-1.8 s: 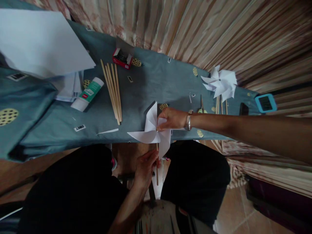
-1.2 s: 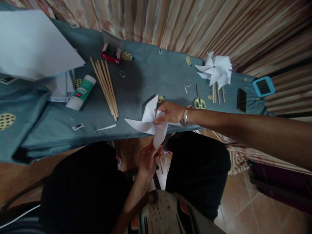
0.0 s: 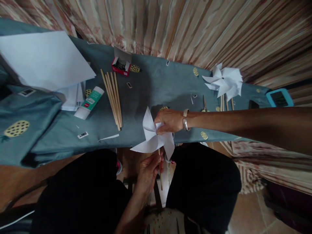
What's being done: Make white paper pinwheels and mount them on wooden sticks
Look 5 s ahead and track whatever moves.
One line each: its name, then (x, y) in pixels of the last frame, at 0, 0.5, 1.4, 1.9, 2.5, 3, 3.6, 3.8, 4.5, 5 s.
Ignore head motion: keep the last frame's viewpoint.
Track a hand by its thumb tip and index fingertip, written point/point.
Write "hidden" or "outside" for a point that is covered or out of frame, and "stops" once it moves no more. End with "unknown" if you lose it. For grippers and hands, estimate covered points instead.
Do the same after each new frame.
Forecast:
white paper pinwheel on wooden stick: (156, 134) (157, 134) (159, 132) (161, 122) (173, 76) (175, 74) (176, 70) (171, 72) (182, 73) (183, 71)
left hand: (163, 156)/(163, 154) (163, 157)/(164, 157) (168, 158)/(166, 154) (170, 147)/(166, 145) (179, 108)/(173, 108) (183, 100)/(176, 99) (176, 111)/(170, 106) (176, 111)/(172, 107) (178, 112)/(175, 109) (179, 111)/(177, 107)
right hand: (158, 134)/(157, 134) (159, 134)/(161, 134) (160, 132)/(164, 131) (182, 103)/(180, 92) (178, 122)/(172, 123) (162, 123)/(158, 127) (167, 116)/(162, 120) (165, 117)/(161, 121) (203, 99)/(191, 104) (195, 100)/(186, 108)

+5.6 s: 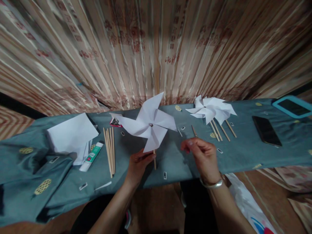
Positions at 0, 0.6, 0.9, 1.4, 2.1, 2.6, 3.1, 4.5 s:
white paper pinwheel on wooden stick: (151, 125) (156, 126) (152, 125) (154, 126) (161, 129) (156, 125) (154, 124) (158, 126)
right hand: (185, 141)/(181, 149) (178, 138)/(178, 137) (167, 144)/(168, 148) (154, 156)/(154, 159) (185, 132)/(184, 128) (176, 139)/(177, 138) (159, 152)/(160, 152) (182, 138)/(182, 137)

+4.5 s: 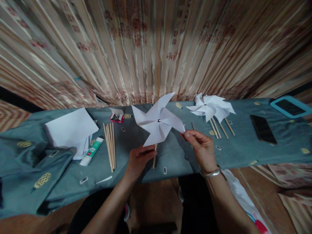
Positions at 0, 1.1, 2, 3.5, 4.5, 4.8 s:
left hand: (157, 153)/(156, 147) (156, 152)/(156, 148) (160, 154)/(159, 150) (159, 155)/(157, 150) (159, 154)/(158, 152) (160, 156)/(158, 154)
right hand: (184, 134)/(183, 133) (176, 139)/(173, 144) (165, 143)/(165, 145) (182, 137)/(179, 139) (188, 132)/(182, 134) (193, 126)/(191, 123)

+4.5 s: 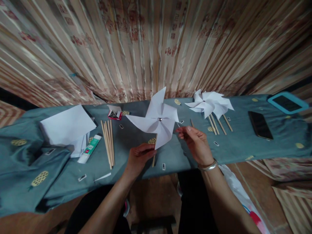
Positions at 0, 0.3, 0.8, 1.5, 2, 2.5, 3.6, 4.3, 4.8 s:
white paper pinwheel on wooden stick: (160, 120) (162, 122) (159, 120) (155, 117) (158, 119) (144, 111) (199, 102) stops
left hand: (158, 151)/(156, 148) (158, 153)/(156, 151) (157, 152)/(155, 147) (155, 149)/(154, 146) (157, 150)/(156, 148) (156, 144)/(154, 140) (165, 151)/(163, 142) (169, 155)/(170, 150) (127, 144)/(136, 148)
right hand: (186, 128)/(181, 130) (192, 122)/(190, 120) (180, 130)/(181, 130) (163, 142)/(164, 145) (156, 145)/(156, 148) (153, 153)/(155, 154) (201, 127)/(205, 134) (204, 129)/(206, 130) (135, 133)/(138, 136)

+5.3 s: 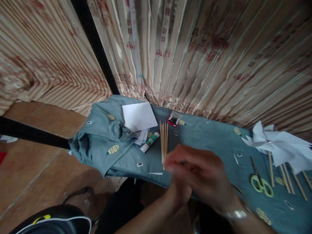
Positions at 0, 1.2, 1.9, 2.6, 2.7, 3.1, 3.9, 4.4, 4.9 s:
square white paper sheet: (139, 116) (150, 118) (220, 170) (209, 163) (208, 163) (210, 170) (205, 162) stops

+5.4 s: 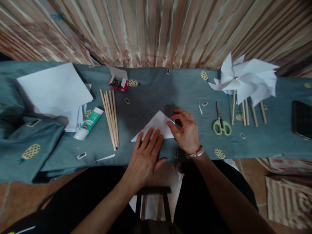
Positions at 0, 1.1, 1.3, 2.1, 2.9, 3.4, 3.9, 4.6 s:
square white paper sheet: (159, 127) (159, 128) (159, 127) (149, 130) (172, 133) (174, 134) (172, 146) (177, 144)
left hand: (167, 158)/(163, 137) (168, 159)/(163, 138) (167, 158)/(163, 137) (146, 165)/(143, 143) (148, 165)/(149, 145) (156, 185)/(160, 166) (166, 171)/(171, 157) (174, 163)/(178, 153)
right hand: (169, 121)/(169, 120) (165, 136)/(172, 120) (169, 136)/(176, 119) (194, 134)/(194, 121) (193, 139)/(198, 124) (198, 144)/(198, 129) (188, 155)/(185, 142) (198, 139)/(191, 129)

